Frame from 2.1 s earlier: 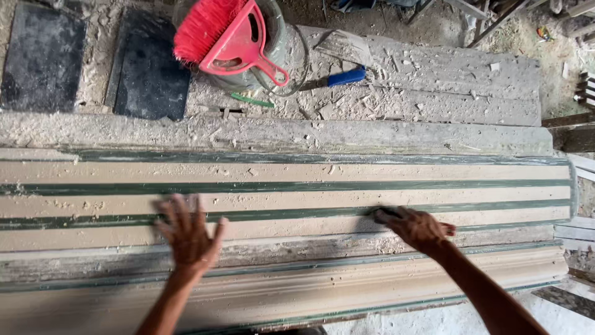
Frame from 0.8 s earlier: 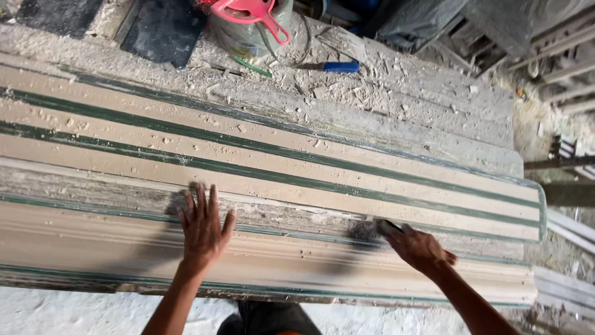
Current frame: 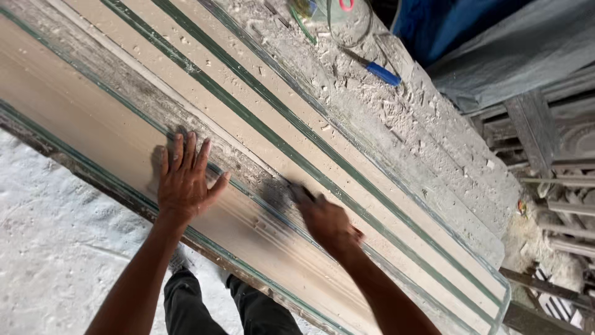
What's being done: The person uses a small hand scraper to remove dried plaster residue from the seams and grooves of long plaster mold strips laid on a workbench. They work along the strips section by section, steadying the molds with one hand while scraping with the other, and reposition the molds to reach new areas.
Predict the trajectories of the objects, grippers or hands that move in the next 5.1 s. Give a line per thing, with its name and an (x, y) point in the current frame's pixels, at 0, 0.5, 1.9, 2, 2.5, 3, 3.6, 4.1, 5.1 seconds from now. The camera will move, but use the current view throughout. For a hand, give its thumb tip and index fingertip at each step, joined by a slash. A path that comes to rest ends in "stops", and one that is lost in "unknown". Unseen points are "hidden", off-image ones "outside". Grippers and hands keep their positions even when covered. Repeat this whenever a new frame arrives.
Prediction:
small hand scraper with red handle: (321, 208) (310, 189) (233, 114) (270, 156) (207, 94) (187, 71) (172, 89) (185, 120) (197, 155)
left hand: (226, 173)/(205, 138) (225, 168)/(204, 132) (135, 98)/(103, 79) (139, 100)/(109, 81) (146, 107)/(116, 88) (145, 110)/(109, 88) (27, 20)/outside (63, 65)/(13, 19) (17, 81)/(16, 41)
right hand: (309, 214)/(305, 196) (288, 192)/(288, 170) (211, 116)/(216, 103) (244, 151)/(247, 131) (188, 97)/(194, 81) (167, 76)/(165, 65) (143, 83)/(146, 75) (162, 111)/(161, 90) (169, 129)/(171, 116)

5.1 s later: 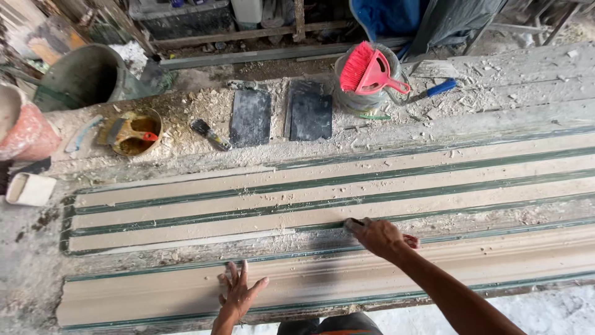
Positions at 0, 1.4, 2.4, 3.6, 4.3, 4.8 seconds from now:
small hand scraper with red handle: (379, 233) (267, 248) (274, 249) (212, 239) (258, 232) (216, 239)
left hand: (269, 279)/(242, 260) (214, 230)/(195, 226) (211, 234)/(193, 227) (173, 238)/(160, 225) (173, 244)/(164, 226) (170, 249)/(162, 229)
right hand: (351, 233)/(342, 225) (259, 251)/(244, 242) (266, 250)/(249, 238) (206, 242)/(198, 235) (244, 237)/(230, 226) (206, 245)/(198, 234)

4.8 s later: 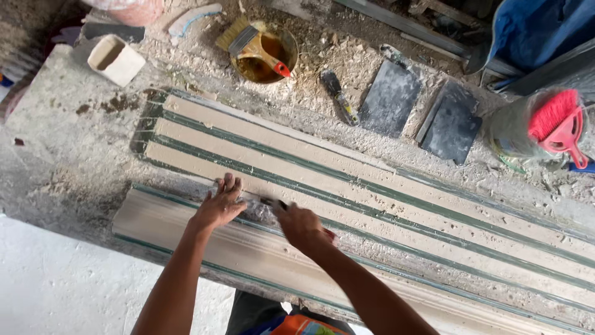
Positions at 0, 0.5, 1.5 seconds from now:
small hand scraper with red handle: (299, 218) (271, 210) (303, 219)
left hand: (247, 205)/(240, 178) (249, 209)/(250, 192) (194, 176)/(187, 142)
right hand: (288, 220)/(281, 203) (257, 208)/(255, 198) (277, 217)/(278, 209)

